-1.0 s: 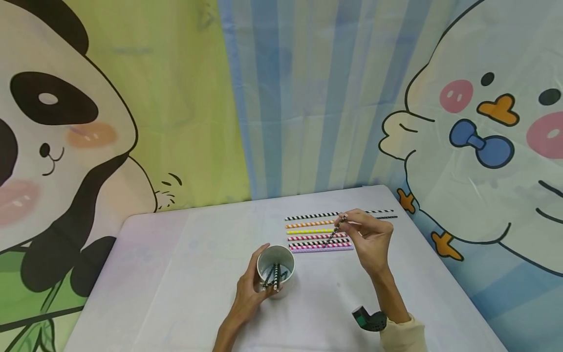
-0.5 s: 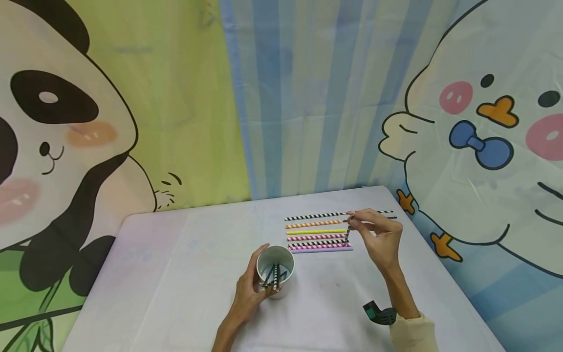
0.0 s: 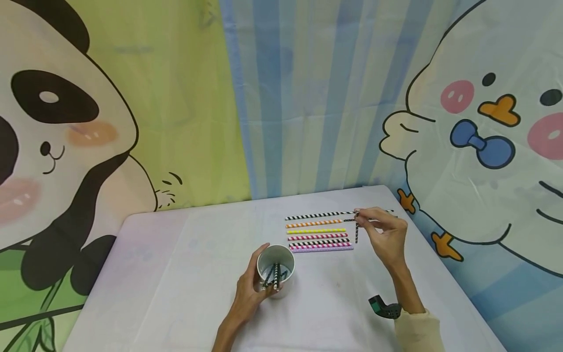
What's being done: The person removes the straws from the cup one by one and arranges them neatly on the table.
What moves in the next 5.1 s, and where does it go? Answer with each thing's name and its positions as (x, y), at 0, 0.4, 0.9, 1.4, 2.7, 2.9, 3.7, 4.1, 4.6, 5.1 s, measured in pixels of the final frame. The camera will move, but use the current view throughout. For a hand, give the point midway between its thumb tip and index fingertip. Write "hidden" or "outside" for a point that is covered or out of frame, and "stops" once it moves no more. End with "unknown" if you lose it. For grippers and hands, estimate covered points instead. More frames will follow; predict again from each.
black straw with white markings: (356, 228) (363, 226) (373, 223) stops
right hand: (356, 217) (357, 218) (354, 220) (353, 226) (354, 230) (353, 230) (353, 230) (353, 225) (331, 233) (301, 265)

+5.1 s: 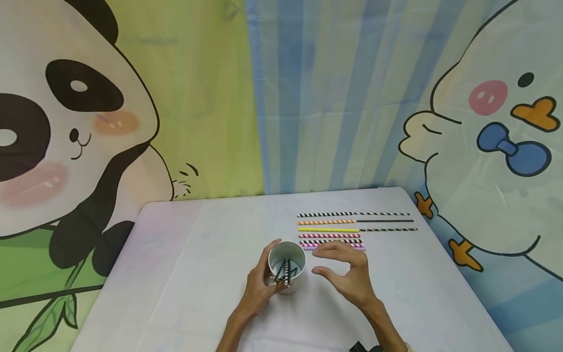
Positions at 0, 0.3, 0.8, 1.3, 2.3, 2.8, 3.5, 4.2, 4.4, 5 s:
dark black straw: hidden hidden hidden (284, 274) (298, 257) (307, 248) (341, 231) (363, 226) (370, 226) (387, 227)
right hand: (311, 264) (294, 279) (285, 283) (287, 280) (303, 247) (314, 241) (349, 221) (368, 217) (371, 218) (364, 226)

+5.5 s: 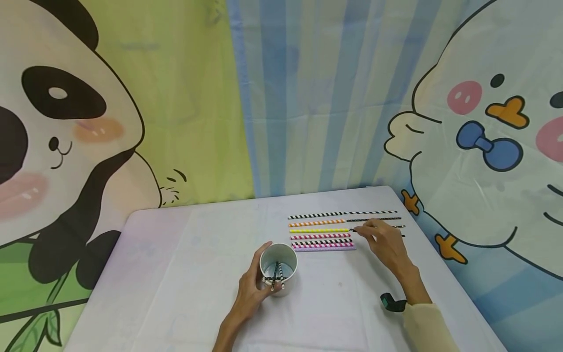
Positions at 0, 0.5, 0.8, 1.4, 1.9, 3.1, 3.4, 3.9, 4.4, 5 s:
right hand: (357, 234) (359, 237) (359, 237) (359, 237) (356, 236) (354, 231) (341, 234) (307, 266) (282, 284) (278, 287)

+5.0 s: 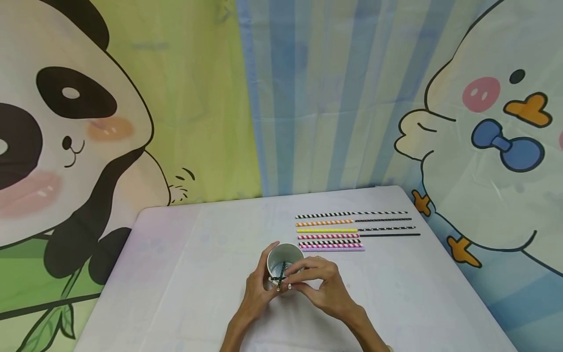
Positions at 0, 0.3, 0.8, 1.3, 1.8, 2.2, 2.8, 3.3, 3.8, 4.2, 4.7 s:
black and white striped straw: (288, 276) (289, 275) (291, 269) (293, 263) (298, 256) (302, 250) (320, 242) (339, 237) (356, 236) (369, 237) (383, 237)
right hand: (285, 288) (288, 279) (290, 266) (290, 256) (296, 248) (305, 242) (325, 232) (340, 228) (354, 228) (361, 227) (364, 231)

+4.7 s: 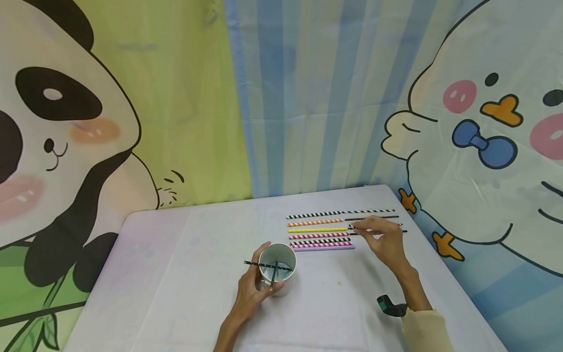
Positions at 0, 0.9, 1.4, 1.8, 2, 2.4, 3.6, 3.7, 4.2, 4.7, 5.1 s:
black and white striped straw: (372, 235) (379, 239) stops
right hand: (354, 229) (357, 238) (360, 241) (361, 241) (360, 241) (359, 241) (358, 240) (358, 238) (337, 233) (299, 255) (274, 279)

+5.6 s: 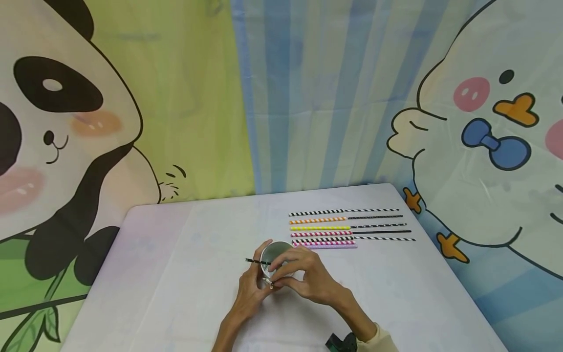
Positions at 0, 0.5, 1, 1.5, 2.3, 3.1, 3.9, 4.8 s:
black straw with gold pattern: (274, 275) (273, 272) (280, 263) (295, 252) (333, 234) (357, 231) (370, 230) (382, 238)
right hand: (270, 287) (268, 279) (276, 258) (294, 246) (337, 223) (362, 218) (366, 221) (362, 235)

